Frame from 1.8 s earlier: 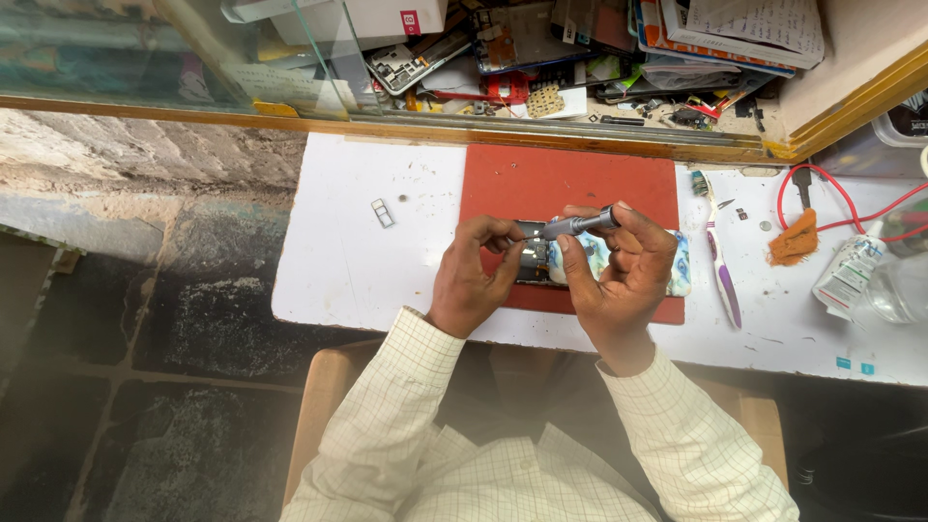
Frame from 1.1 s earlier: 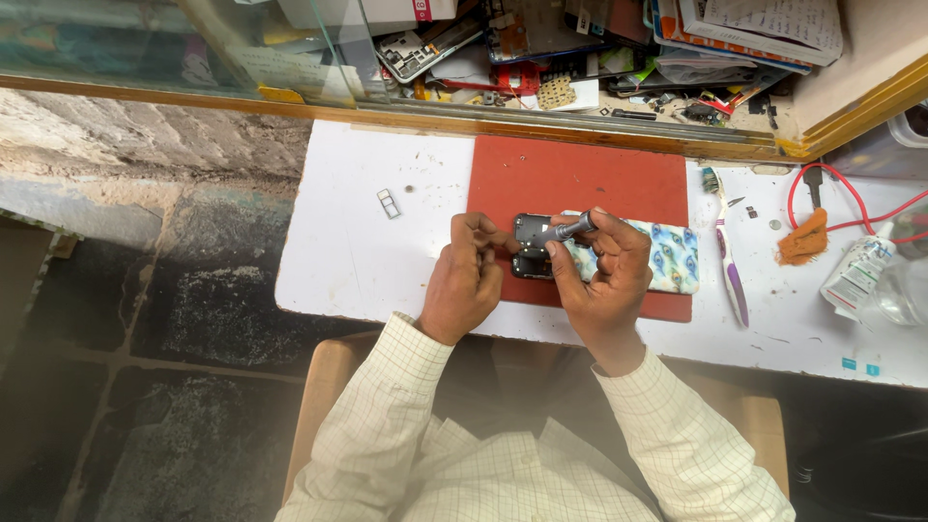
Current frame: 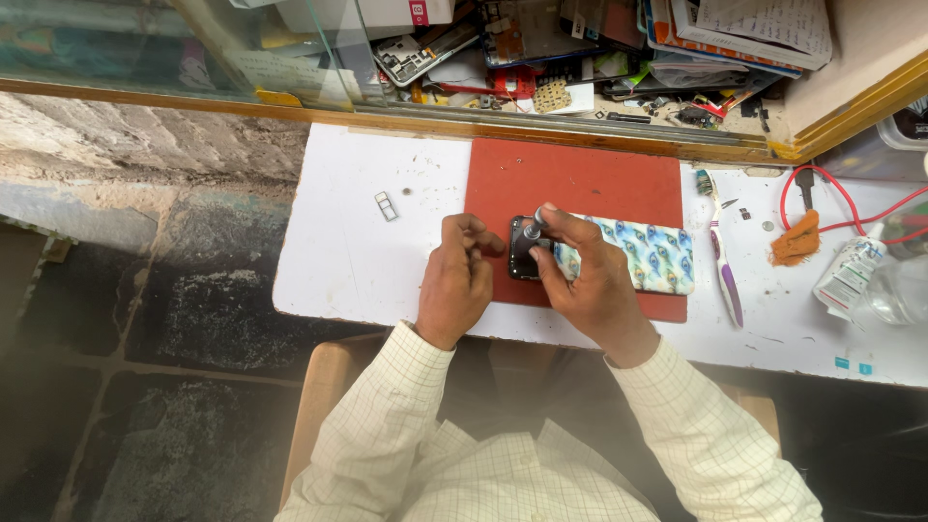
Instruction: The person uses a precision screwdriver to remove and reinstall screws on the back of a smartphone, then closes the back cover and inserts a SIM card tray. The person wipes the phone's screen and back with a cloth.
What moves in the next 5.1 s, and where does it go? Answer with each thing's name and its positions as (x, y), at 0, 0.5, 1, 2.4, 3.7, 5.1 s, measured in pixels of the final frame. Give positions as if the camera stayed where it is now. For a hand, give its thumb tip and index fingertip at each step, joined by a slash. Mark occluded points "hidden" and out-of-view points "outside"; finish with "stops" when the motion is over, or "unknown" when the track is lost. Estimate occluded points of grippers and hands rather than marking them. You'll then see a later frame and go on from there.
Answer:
silver-blue precision screwdriver: (532, 229) (522, 230) (526, 226) (528, 219) (546, 243) (525, 245)
right hand: (534, 253)/(548, 208) (526, 258)/(532, 217) (526, 246)/(534, 208) (525, 251)/(541, 207) (541, 261)/(565, 224) (524, 263)/(534, 232)

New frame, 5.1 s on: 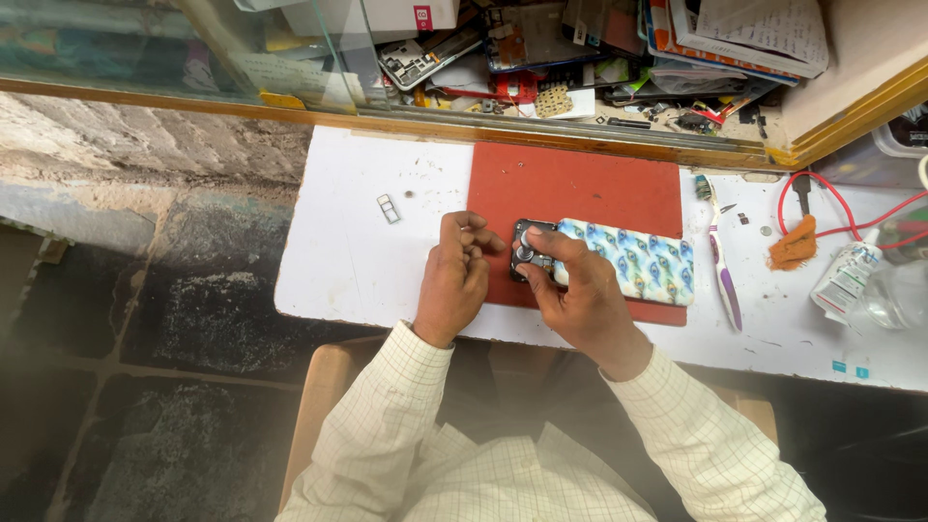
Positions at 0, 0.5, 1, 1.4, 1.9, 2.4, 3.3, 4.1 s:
silver-blue precision screwdriver: (525, 248) (560, 162) (541, 152) (539, 151) (573, 184) (587, 195) (579, 204) (571, 212)
left hand: (472, 257)/(477, 223) (485, 262)/(487, 218) (485, 260)/(487, 221) (496, 253)/(494, 232) (505, 245)/(490, 223) (528, 237)/(518, 223) (528, 235)/(524, 227) (492, 248)/(522, 232)
right hand: (523, 266)/(534, 235) (557, 172)/(599, 148) (539, 158)/(573, 134) (538, 157)/(572, 134) (585, 185)/(629, 158) (600, 196)/(642, 170) (569, 227)/(626, 180) (563, 227)/(605, 190)

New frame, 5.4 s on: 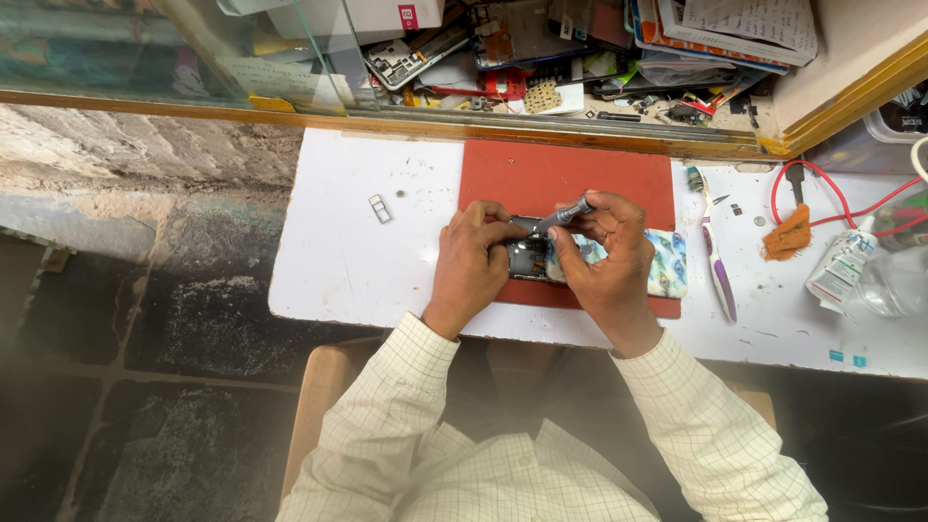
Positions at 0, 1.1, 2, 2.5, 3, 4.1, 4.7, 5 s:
silver-blue precision screwdriver: (561, 216) (547, 202) (541, 202) (545, 203) (652, 222) (664, 227) (637, 194) (615, 186)
left hand: (493, 249)/(523, 237) (483, 242)/(506, 214) (481, 244)/(502, 214) (490, 220)/(495, 201) (513, 165)/(500, 162) (516, 191)/(504, 184) (533, 193)/(521, 180) (535, 196)/(524, 184)
right hand: (556, 229)/(591, 195) (529, 223)/(549, 183) (530, 217)/(544, 181) (540, 224)/(559, 182) (642, 234)/(707, 212) (650, 240)/(718, 218) (626, 206)/(708, 181) (605, 197)/(681, 173)

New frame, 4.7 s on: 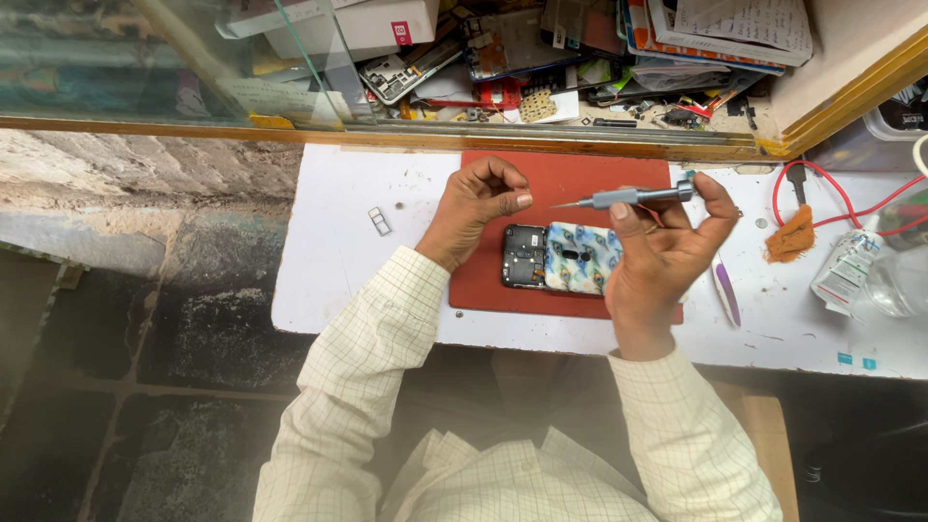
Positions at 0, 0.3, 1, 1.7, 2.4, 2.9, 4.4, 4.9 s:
silver-blue precision screwdriver: (626, 197) (605, 190) (594, 196) (591, 197) (589, 203) (550, 209) (525, 209) (512, 204)
left hand: (526, 198)/(515, 186) (528, 202)/(516, 190) (521, 188)/(510, 179) (517, 183)/(507, 181) (491, 176)/(495, 183) (480, 250)/(506, 231) (473, 253)/(498, 227) (467, 243)/(485, 218)
right hand: (616, 209)/(696, 183) (596, 201)/(670, 176) (585, 208)/(652, 191) (580, 210)/(650, 200) (579, 218)/(642, 180) (544, 224)/(581, 185) (521, 226)/(540, 192) (517, 229)/(525, 189)

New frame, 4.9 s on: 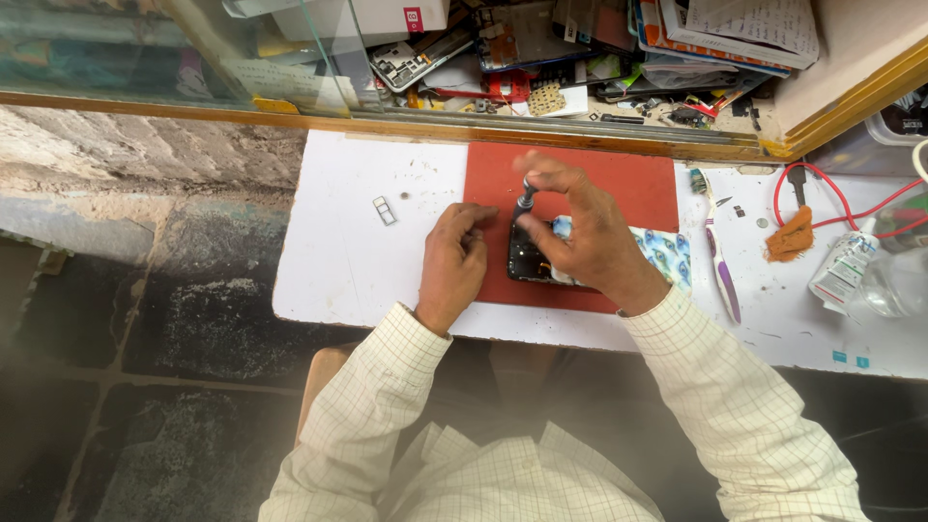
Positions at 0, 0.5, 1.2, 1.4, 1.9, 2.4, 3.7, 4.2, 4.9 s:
silver-blue precision screwdriver: (525, 200) (518, 200) (509, 202) (514, 203) (576, 172) (610, 192) (593, 161) (592, 167) (598, 174)
left hand: (474, 238)/(493, 213) (475, 236)/(495, 214) (471, 243)/(493, 217) (471, 241)/(493, 216) (475, 236)/(490, 213) (510, 190)/(500, 189) (517, 174)/(508, 162) (519, 174)/(506, 160) (506, 168)/(517, 170)
right hand: (528, 225)/(539, 185) (519, 214)/(524, 180) (515, 216)/(513, 181) (513, 217)/(519, 184) (566, 184)/(613, 146) (604, 203)/(663, 170) (587, 165)/(653, 139) (584, 171)/(648, 154) (590, 185)/(654, 163)

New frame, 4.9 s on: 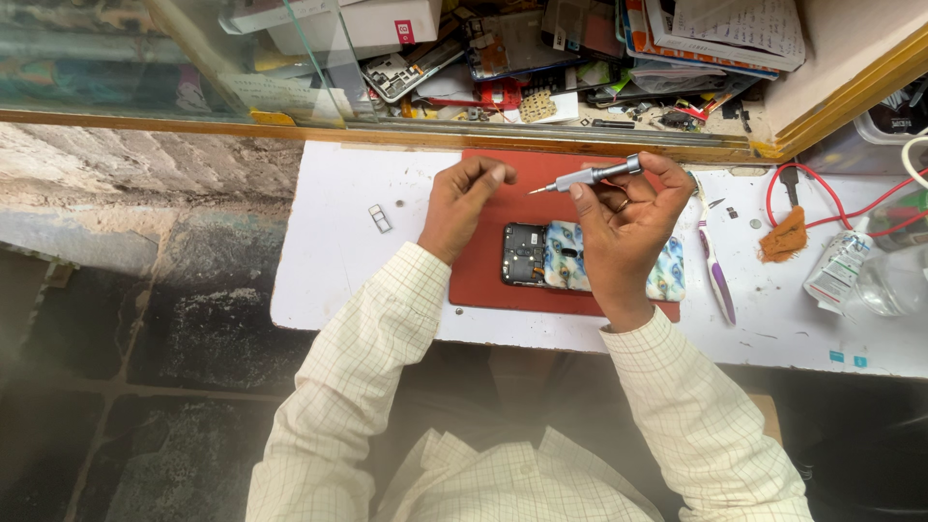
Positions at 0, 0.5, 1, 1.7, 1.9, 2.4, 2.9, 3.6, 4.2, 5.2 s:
silver-blue precision screwdriver: (586, 177) (558, 197) (553, 201) (550, 202) (545, 199) (518, 194) (521, 187) (520, 189) (517, 190) (600, 164)
left hand: (498, 173)/(509, 176) (486, 222)/(511, 212) (490, 220)/(510, 218) (488, 221)/(508, 220) (489, 219)/(507, 220) (489, 218)/(504, 219) stops
right hand: (578, 188)/(638, 165) (552, 209)/(601, 176) (547, 214)/(587, 181) (542, 214)/(581, 182) (536, 214)/(571, 180) (514, 208)/(524, 169) (523, 199)/(531, 160) (520, 198)/(532, 159) (510, 200)/(529, 164) (582, 172)/(639, 120)

